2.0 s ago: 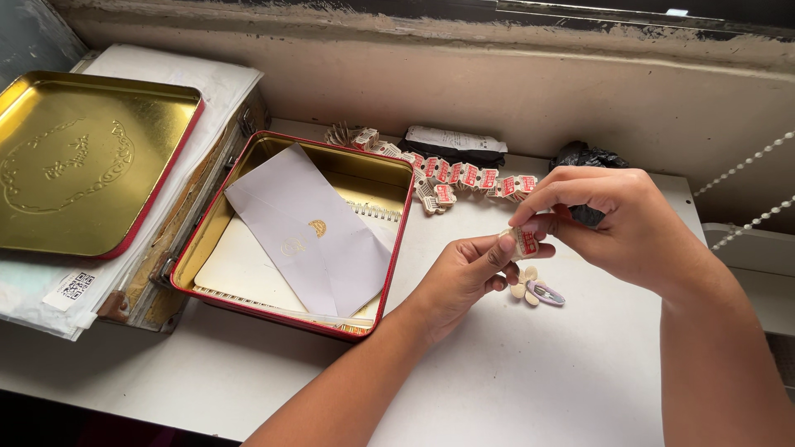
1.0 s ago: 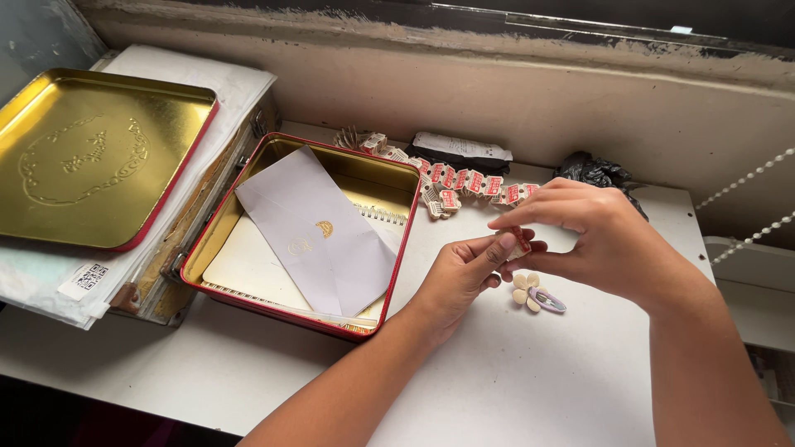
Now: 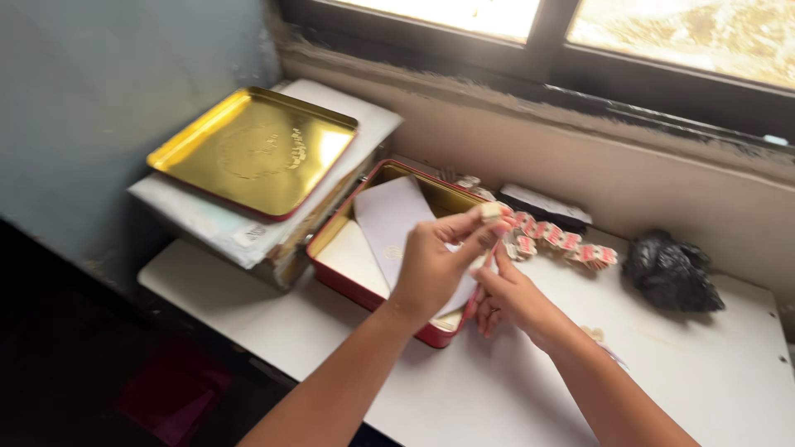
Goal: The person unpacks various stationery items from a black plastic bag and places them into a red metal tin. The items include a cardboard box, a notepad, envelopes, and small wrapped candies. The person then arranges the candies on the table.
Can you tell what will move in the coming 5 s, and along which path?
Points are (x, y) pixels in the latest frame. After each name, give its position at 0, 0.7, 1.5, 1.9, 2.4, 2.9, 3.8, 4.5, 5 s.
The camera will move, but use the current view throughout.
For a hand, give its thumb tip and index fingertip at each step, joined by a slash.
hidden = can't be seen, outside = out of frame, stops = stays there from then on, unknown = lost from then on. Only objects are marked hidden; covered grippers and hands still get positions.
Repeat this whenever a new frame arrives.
red metal tin: (404, 252) (375, 158) (241, 151) stops
small stack of red-and-white wrapped candies: (496, 215) (291, 99) (340, 203) (463, 231) (414, 183) (400, 177) (456, 220) (465, 232) (467, 235)
small stack of red-and-white wrapped candies: (448, 176) (448, 176) (448, 176) (448, 176) (448, 176) (458, 195) (477, 235) (478, 226) hidden
left hand: (498, 231)/(506, 222) (304, 119)/(325, 103) (340, 212)/(357, 198) (464, 241)/(470, 237) (416, 191)/(424, 186) (402, 182)/(407, 175) (460, 225)/(472, 224) (468, 239)/(480, 240) (467, 238)/(480, 245)
right hand: (478, 274)/(497, 243) (456, 183)/(448, 181) (381, 162)/(375, 130) (455, 271)/(468, 224) (455, 223)/(452, 204) (429, 180)/(435, 178) (488, 239)/(480, 229) (482, 236)/(486, 220) (476, 252)/(474, 226)

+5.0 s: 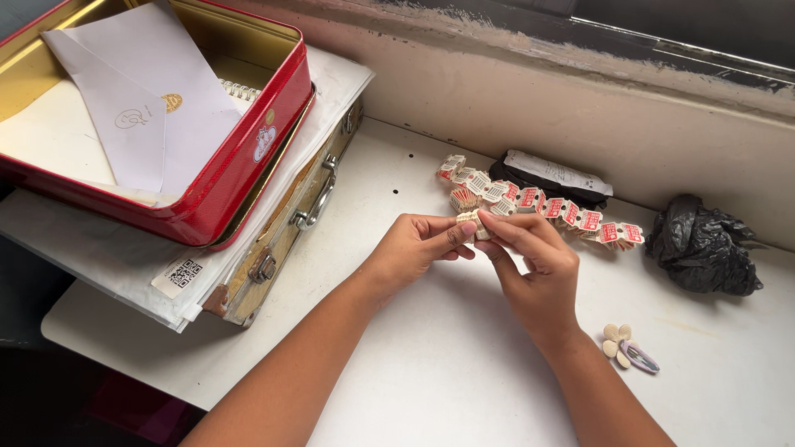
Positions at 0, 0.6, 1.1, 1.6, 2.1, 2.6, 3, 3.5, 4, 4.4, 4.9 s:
small stack of red-and-white wrapped candies: (470, 223) (474, 221) (505, 232) (503, 259) (525, 247) (502, 261) (503, 260) (514, 260) (513, 256) stops
small stack of red-and-white wrapped candies: (463, 197) (463, 197) (463, 197) (468, 195) (459, 254) (473, 266) (483, 270) (495, 273) (498, 273) (492, 267) (498, 269)
left hand: (470, 228)/(484, 233) (474, 225)/(487, 228) (479, 241)/(479, 217) (490, 211)/(463, 177) (471, 262)/(455, 241) (483, 280)/(478, 250) (494, 286)/(484, 240) (515, 290)/(502, 246) (489, 253)/(495, 255) (488, 253)/(499, 240) (494, 252)/(508, 233)
right hand: (483, 246)/(481, 213) (461, 244)/(489, 235) (502, 245)/(512, 234) (497, 268)/(507, 261) (518, 258)/(529, 255) (496, 274)/(510, 267) (501, 274)/(511, 266) (515, 273)/(519, 263) (511, 269)/(524, 260) (506, 271)/(518, 263) (512, 264)/(524, 254)

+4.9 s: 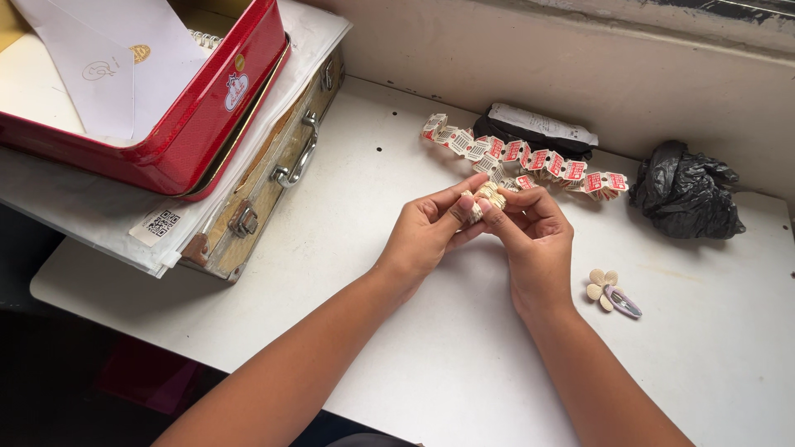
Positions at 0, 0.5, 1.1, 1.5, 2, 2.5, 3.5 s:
small stack of red-and-white wrapped candies: (486, 200) (478, 208) (479, 224) (479, 236) (483, 236) (478, 236) (476, 232)
left hand: (469, 196)/(485, 180) (468, 194)/(484, 183) (472, 216)/(488, 200) (479, 229)/(488, 205) (474, 226)/(477, 201) (487, 243)/(486, 230) (485, 222)/(476, 213)
right hand: (487, 208)/(499, 199) (487, 232)/(491, 211) (475, 247)/(489, 204) (473, 256)/(472, 223) (470, 252)/(475, 227) (472, 258)/(473, 220) (453, 258)/(474, 186)

